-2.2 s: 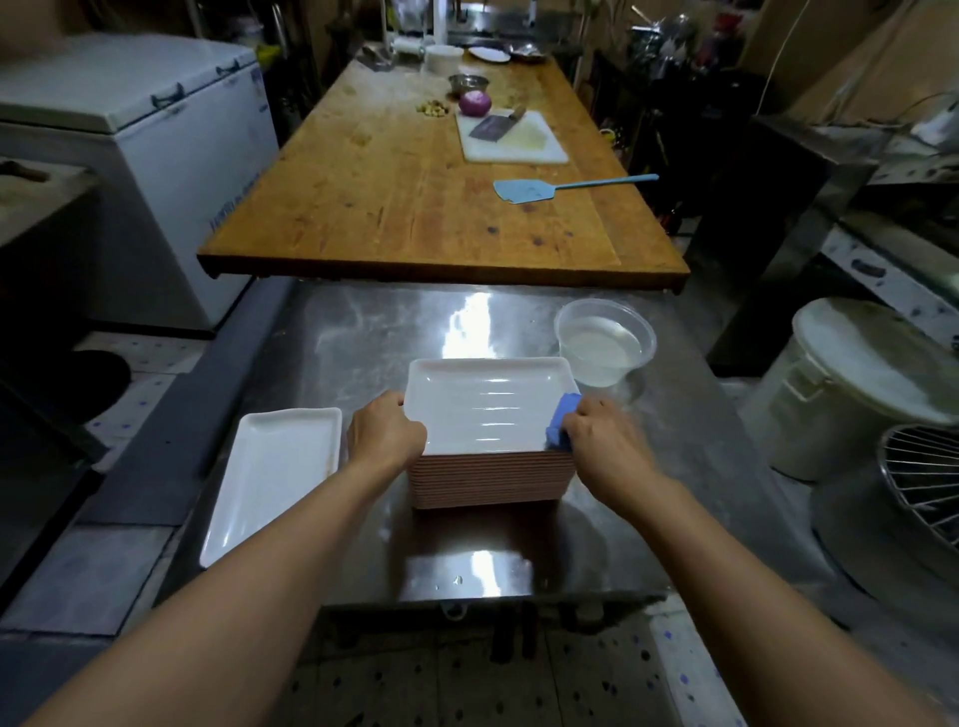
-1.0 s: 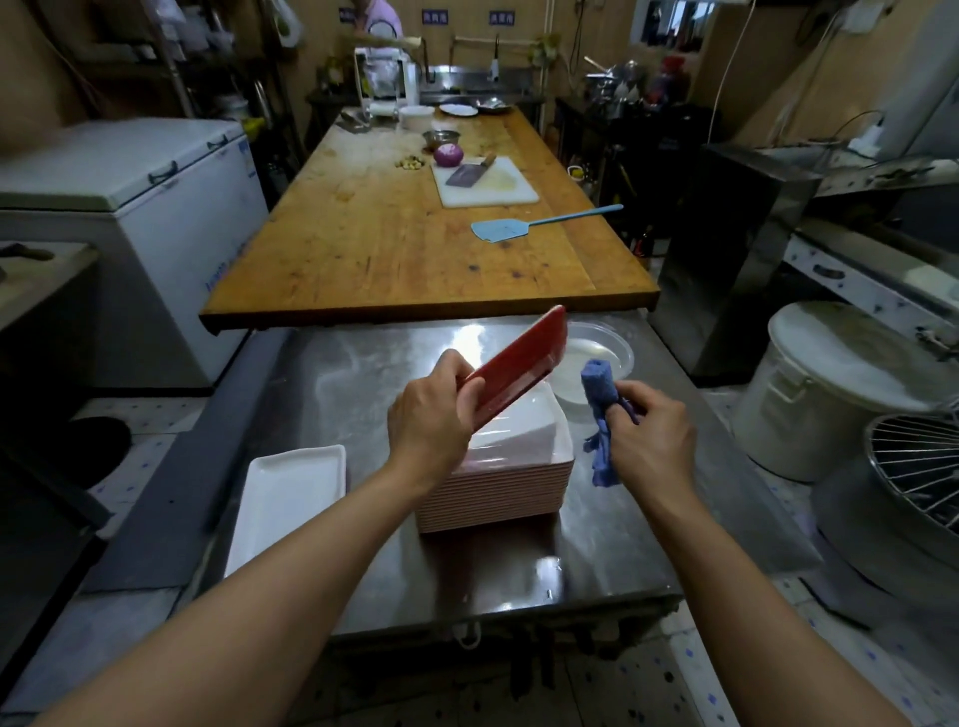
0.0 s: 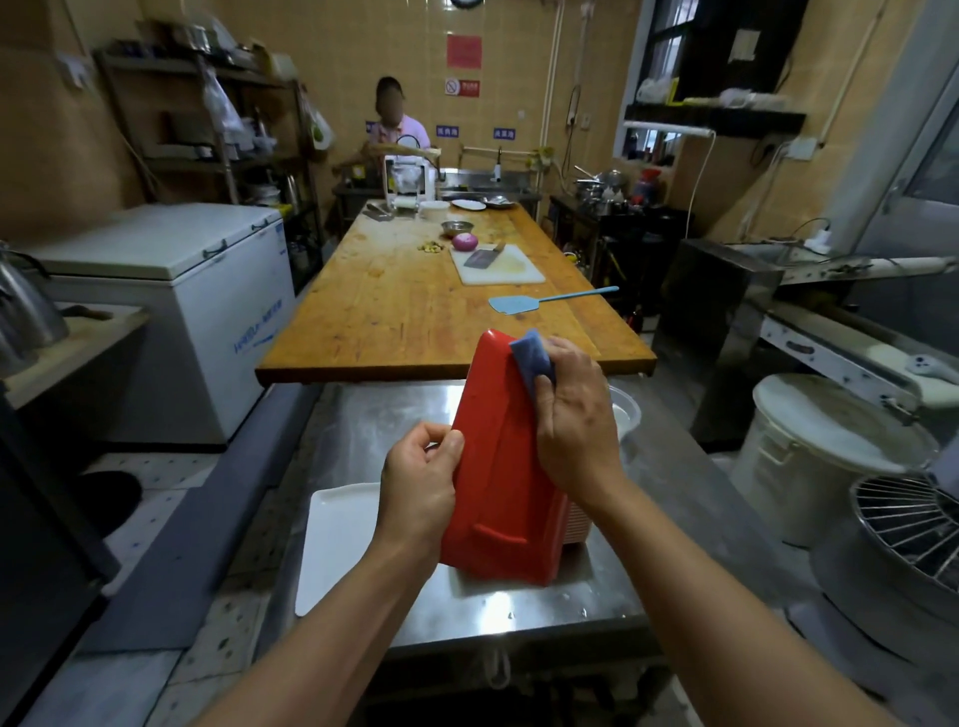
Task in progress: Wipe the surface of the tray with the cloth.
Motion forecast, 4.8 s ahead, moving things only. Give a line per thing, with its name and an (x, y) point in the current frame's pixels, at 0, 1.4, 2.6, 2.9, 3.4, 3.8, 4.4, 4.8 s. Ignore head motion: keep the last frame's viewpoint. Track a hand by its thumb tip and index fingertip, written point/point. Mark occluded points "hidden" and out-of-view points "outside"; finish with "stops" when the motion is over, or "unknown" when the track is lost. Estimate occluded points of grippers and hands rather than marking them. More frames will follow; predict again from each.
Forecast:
blue cloth: (530, 360) (652, 410) (628, 399) (556, 416) (548, 399) (510, 460) (456, 498) (452, 500)
red and white rectangular tray: (505, 462) (560, 417) (540, 405) (552, 398) (466, 435) (396, 467) (351, 534) (344, 554)
left hand: (452, 428)/(466, 444) (556, 363)/(536, 350) (530, 389)/(523, 401) (520, 382)/(539, 401) (454, 426)/(435, 427) (365, 460)/(341, 452) (336, 567)/(338, 558) (329, 578)/(339, 593)
right hand: (540, 376)/(537, 346) (642, 429)/(638, 373) (609, 448)/(607, 401) (528, 471)/(516, 428) (555, 418)/(546, 387) (520, 445)/(516, 446) (458, 478)/(451, 471) (457, 480)/(449, 473)

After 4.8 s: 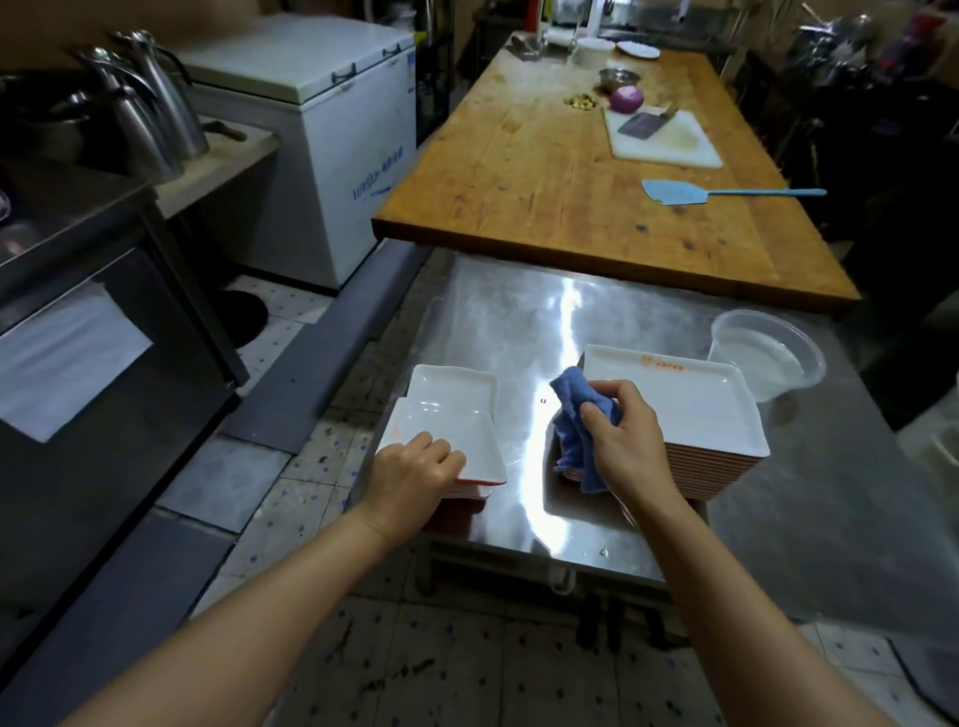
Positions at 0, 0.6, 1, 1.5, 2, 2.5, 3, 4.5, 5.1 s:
blue cloth: (578, 424) (593, 428) (614, 433) (641, 356) (613, 349) (721, 367) (664, 414) (623, 399) (774, 425)
red and white rectangular tray: (442, 442) (444, 439) (446, 426) stops
left hand: (426, 466)/(434, 485) (430, 527)/(428, 499) (466, 499)/(439, 472) (591, 396)/(564, 370) (580, 399)/(575, 373) (572, 405)/(575, 379) (584, 401)/(584, 380) (575, 405)/(576, 381) (604, 397)/(585, 369)
right hand: (590, 403)/(582, 392) (604, 408)/(598, 394) (625, 412)/(622, 400) (654, 365)/(643, 355) (620, 367)/(614, 363) (729, 385)/(719, 381) (680, 440)/(654, 429) (643, 447)/(620, 416) (807, 442)/(787, 435)

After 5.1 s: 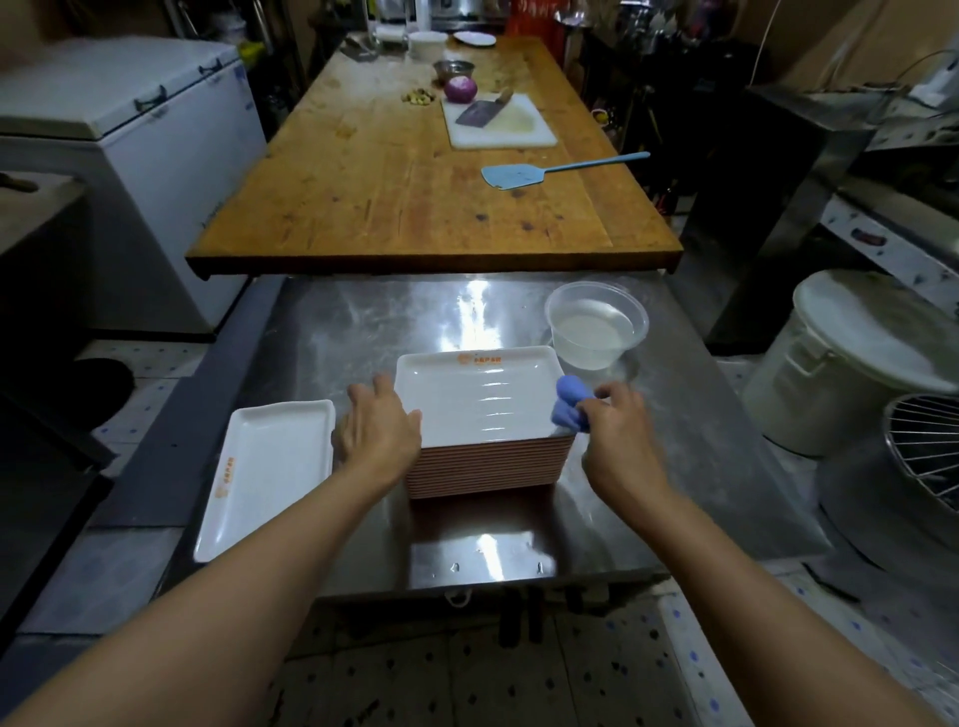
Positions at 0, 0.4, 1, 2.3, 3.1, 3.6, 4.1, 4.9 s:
blue cloth: (571, 403) (602, 422) (609, 410) (498, 257) (558, 362) (549, 345) (469, 250) (505, 302)
red and white rectangular tray: (482, 396) (486, 394) (513, 367) (382, 406) (464, 317) (435, 345) (479, 372) (366, 337)
left hand: (416, 410)/(395, 385) (484, 432)/(479, 428) (478, 365)/(464, 366) (294, 367)/(308, 390) (395, 332)/(402, 328) (397, 270)/(358, 180) (435, 319)/(408, 247) (309, 313)/(293, 320)
right hand: (599, 413)/(585, 410) (619, 438)/(610, 446) (612, 407)/(599, 405) (495, 298)/(498, 258) (527, 372)/(579, 306) (517, 393)/(548, 297) (454, 284)/(463, 164) (502, 373)/(504, 261)

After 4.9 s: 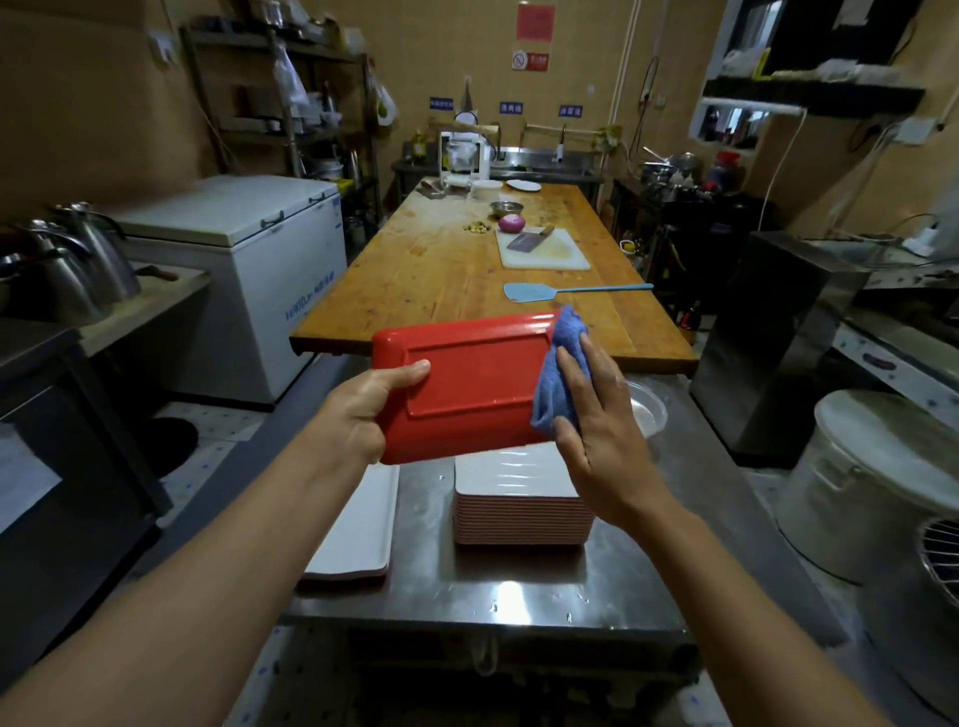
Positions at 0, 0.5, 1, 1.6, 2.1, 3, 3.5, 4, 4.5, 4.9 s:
blue cloth: (559, 372) (469, 409) (497, 358) (470, 465) (443, 477) (456, 482) (497, 482) (479, 419) (489, 437) (557, 436)
red and white rectangular tray: (470, 387) (474, 389) (405, 406) (342, 455) (332, 501) (336, 517) (341, 508) stops
left hand: (439, 369)/(428, 373) (440, 367)/(447, 391) (382, 398)/(373, 401) (308, 443)/(283, 437) (309, 536)/(311, 529) (331, 610)/(323, 577) (380, 538)/(354, 531) (463, 460)/(448, 442) (452, 474)/(454, 457) (452, 476)/(455, 463)
right hand: (555, 416)/(559, 347) (439, 460)/(436, 395) (492, 378)/(498, 337) (479, 440)/(461, 444) (456, 447)/(434, 443) (470, 454)/(452, 445) (512, 455)/(492, 446) (486, 433)/(480, 421) (495, 443)/(489, 441) (561, 443)/(559, 434)

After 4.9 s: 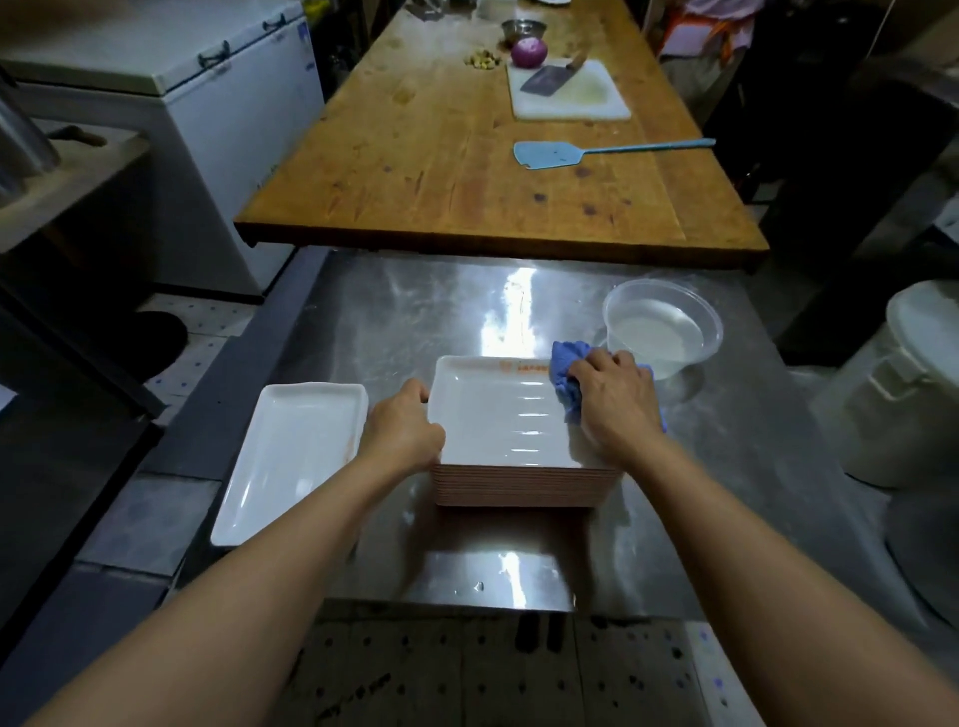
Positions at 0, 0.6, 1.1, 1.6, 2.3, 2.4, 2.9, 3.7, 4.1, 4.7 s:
blue cloth: (572, 373) (509, 436) (476, 375) (499, 377) (588, 438) (599, 441) (667, 457) (656, 324) (402, 189) (559, 238)
red and white rectangular tray: (521, 411) (521, 411) (526, 389) (529, 403) (524, 411) (524, 411) (528, 411) (509, 369) (430, 410) (407, 326)
left hand: (425, 430)/(431, 409) (425, 428)/(435, 406) (436, 431)/(432, 400) (442, 417)/(430, 399) (431, 422)/(428, 398) (433, 420)/(422, 395) (523, 452)/(520, 448) (446, 332)/(444, 356) (336, 326)/(346, 354) (273, 279)/(299, 301)
right hand: (577, 384)/(575, 370) (495, 466)/(490, 460) (471, 405)/(455, 379) (501, 408)/(494, 376) (620, 452)/(599, 444) (630, 460)/(608, 454) (695, 442)/(664, 420) (682, 337)/(661, 285) (404, 263)/(403, 199) (563, 242)/(553, 203)

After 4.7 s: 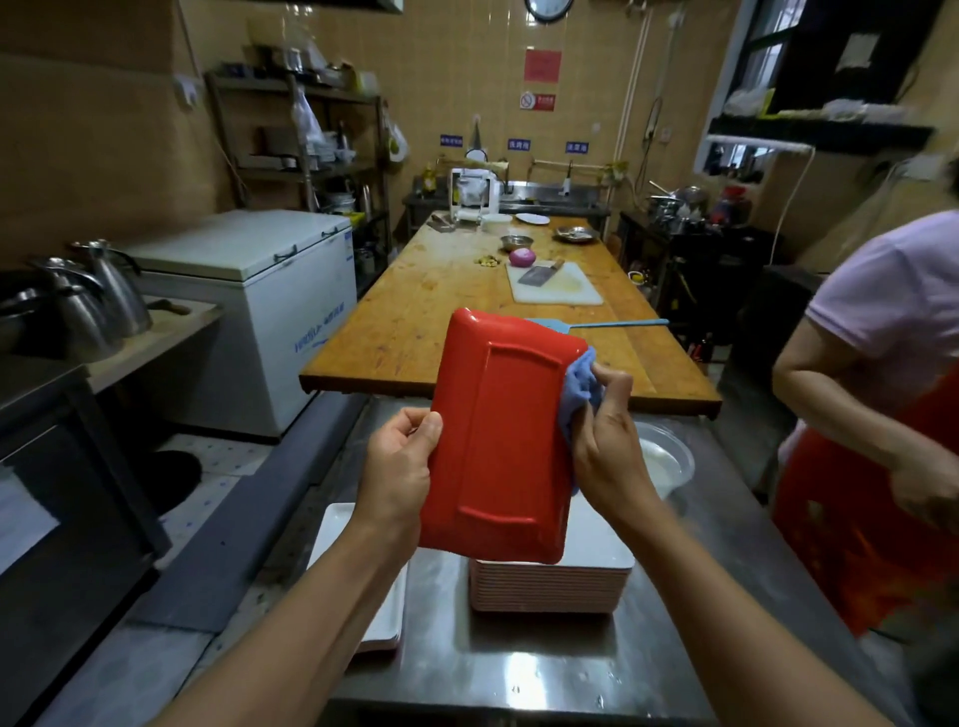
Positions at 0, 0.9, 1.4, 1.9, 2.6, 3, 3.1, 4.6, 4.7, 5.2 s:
blue cloth: (578, 393) (594, 443) (621, 454) (559, 393) (573, 428) (499, 447) (479, 444) (411, 500) (419, 502) (445, 542)
red and white rectangular tray: (503, 436) (538, 413) (536, 456) (525, 451) (485, 428) (492, 440) (481, 444) (294, 494) (309, 493) (326, 564)
left hand: (435, 411)/(449, 422) (473, 403)/(486, 411) (529, 369)/(516, 328) (498, 395)/(488, 358) (446, 405)/(444, 396) (444, 407)/(461, 429) (435, 406)/(453, 424) (282, 488)/(271, 490) (304, 516)/(294, 515) (301, 670)/(316, 649)
right hand: (580, 395)/(575, 377) (578, 441)/(612, 405) (609, 473)/(613, 421) (562, 416)/(556, 379) (569, 469)/(561, 421) (463, 507)/(453, 442) (445, 495)/(430, 430) (424, 502)/(412, 485) (433, 510)/(425, 493) (460, 527)/(450, 499)

